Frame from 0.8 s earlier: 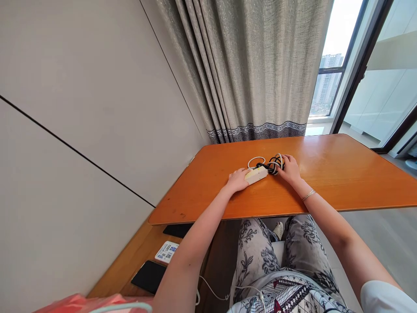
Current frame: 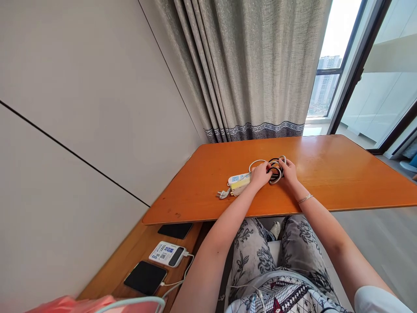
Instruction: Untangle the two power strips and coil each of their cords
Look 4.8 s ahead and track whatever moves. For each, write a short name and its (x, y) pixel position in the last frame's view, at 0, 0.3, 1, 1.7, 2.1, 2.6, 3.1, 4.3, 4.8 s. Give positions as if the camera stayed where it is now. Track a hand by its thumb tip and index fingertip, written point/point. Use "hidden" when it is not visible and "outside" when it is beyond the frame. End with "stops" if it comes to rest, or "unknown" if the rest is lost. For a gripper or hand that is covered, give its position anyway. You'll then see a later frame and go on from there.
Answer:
cream-yellow power strip with black cord: (241, 186) (241, 186) (252, 187) (256, 183) (262, 177) (261, 180) (259, 182) (249, 170) (248, 166)
white and blue power strip with white cord: (238, 179) (239, 179) (235, 180) (249, 174) (257, 170) (255, 172) (252, 175) hidden hidden
left hand: (272, 171)/(271, 169) (272, 178)/(274, 176) (264, 179)/(259, 171) (262, 181)/(255, 173) (255, 179)/(254, 174) (263, 167)/(264, 165) (275, 181)/(274, 180) (249, 173)/(245, 168) (248, 170)/(243, 166)
right hand: (277, 160)/(278, 160) (280, 159)/(282, 159) (278, 163)/(280, 163) (284, 148)/(286, 146) (292, 153)/(295, 152) (293, 150)/(295, 148) (308, 133)/(305, 132) (307, 152)/(306, 143) (301, 174)/(300, 167)

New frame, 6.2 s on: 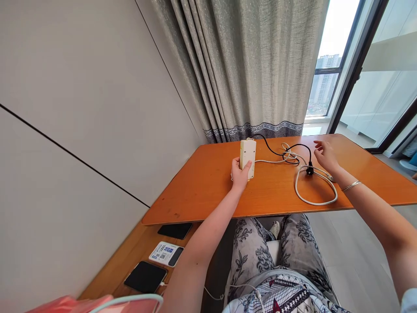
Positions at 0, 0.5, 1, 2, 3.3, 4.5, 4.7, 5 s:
cream-yellow power strip with black cord: (248, 159) (249, 169) (249, 171) (235, 170) (237, 170) stops
white and blue power strip with white cord: hidden (237, 173) (236, 172) (245, 169) stops
left hand: (249, 161)/(243, 159) (249, 170)/(245, 168) (251, 174)/(245, 171) (236, 170)/(231, 171) (238, 171)/(233, 171) stops
right hand: (314, 151)/(311, 144) (294, 159)/(291, 145) (298, 148)/(295, 141) (307, 147)/(306, 150) (301, 148)/(303, 147) (311, 177)/(311, 171) (311, 177)/(311, 172) (305, 176)/(305, 172)

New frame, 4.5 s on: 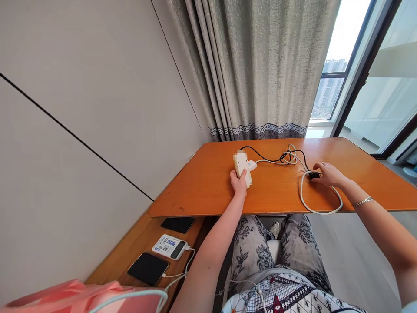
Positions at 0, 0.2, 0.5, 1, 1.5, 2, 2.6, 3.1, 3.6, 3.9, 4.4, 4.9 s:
cream-yellow power strip with black cord: (243, 170) (243, 170) (242, 170) (243, 170) (243, 169) (244, 169) (244, 169) (242, 169) (247, 170) (252, 170) (251, 169) (246, 168)
left hand: (244, 169)/(238, 170) (244, 169)/(238, 170) (244, 169)/(238, 170) (245, 169)/(239, 170) (245, 169)/(239, 170) (246, 169)/(239, 170) (246, 169)/(239, 169) (244, 169)/(238, 170) (249, 171)/(243, 170) (253, 173)/(247, 171) (251, 171)/(246, 170) (246, 170)/(242, 170)
right hand: (314, 177)/(314, 172) (315, 178)/(314, 173) (309, 177)/(308, 172) (312, 168)/(310, 163) (292, 158)/(292, 159) (290, 155)/(288, 142) (296, 134)/(296, 135) (294, 135)/(297, 132) (291, 126)/(290, 128) (304, 117)/(310, 115) (282, 144)/(285, 145) (302, 159)/(296, 155)

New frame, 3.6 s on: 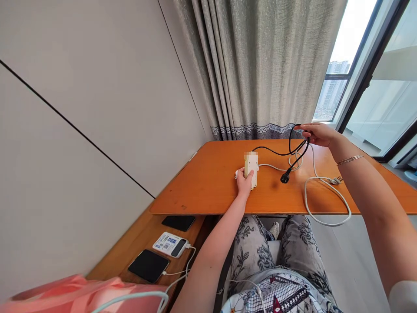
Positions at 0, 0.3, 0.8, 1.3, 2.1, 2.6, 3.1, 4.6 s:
cream-yellow power strip with black cord: (251, 170) (255, 170) (254, 169) (250, 168) (245, 167) (255, 170) (258, 173) (258, 177)
left hand: (252, 171)/(246, 170) (256, 173)/(250, 171) (255, 171)/(249, 169) (249, 169)/(245, 169) (243, 169)/(240, 169) (255, 172)/(249, 170) (259, 170)/(253, 168) (271, 112)/(274, 122)
right hand: (297, 127)/(295, 129) (309, 118)/(316, 116) (287, 145)/(289, 145) (306, 160)/(300, 156) (305, 121)/(303, 139) (313, 107)/(311, 105) (290, 129)/(292, 131) (283, 160)/(283, 161)

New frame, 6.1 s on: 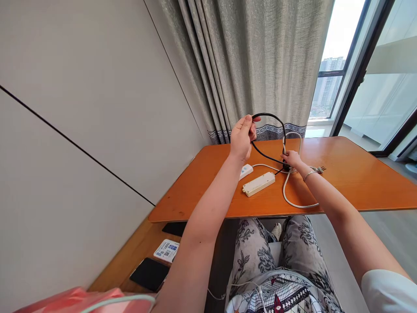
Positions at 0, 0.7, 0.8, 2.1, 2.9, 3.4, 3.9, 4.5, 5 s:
left hand: (250, 108)/(256, 118) (250, 113)/(254, 126) (252, 114)/(255, 128) (258, 121)/(260, 135) (282, 115)/(279, 113) (294, 162)/(290, 159) (267, 143)/(264, 153) (264, 138)/(259, 152) (250, 133)/(252, 148)
right hand: (281, 155)/(282, 158) (282, 158)/(284, 162) (281, 158)/(284, 163) (282, 153)/(283, 151) (281, 130)/(279, 117) (304, 83)/(304, 94) (340, 82)/(335, 83) (286, 144)/(289, 125) (270, 151)/(269, 152)

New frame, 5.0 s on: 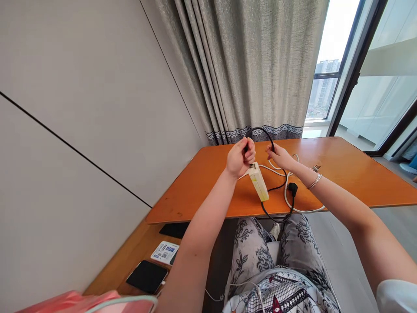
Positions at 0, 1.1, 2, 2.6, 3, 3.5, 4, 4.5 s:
cream-yellow power strip with black cord: (259, 183) (255, 191) (257, 204) (256, 190) (248, 179) (261, 196) (259, 210) (257, 208)
left hand: (247, 133)/(249, 148) (258, 147)/(262, 162) (261, 153)/(253, 168) (222, 137)/(228, 149) (221, 133)/(230, 150) (261, 145)/(262, 164) (259, 150)/(257, 169) (256, 150)/(252, 167)
right hand: (267, 151)/(266, 152) (260, 167)/(263, 157) (273, 155)/(271, 158) (270, 187)/(263, 176) (281, 179)/(270, 172) (260, 164)/(253, 154) (261, 157)/(271, 164) (270, 156)/(275, 167)

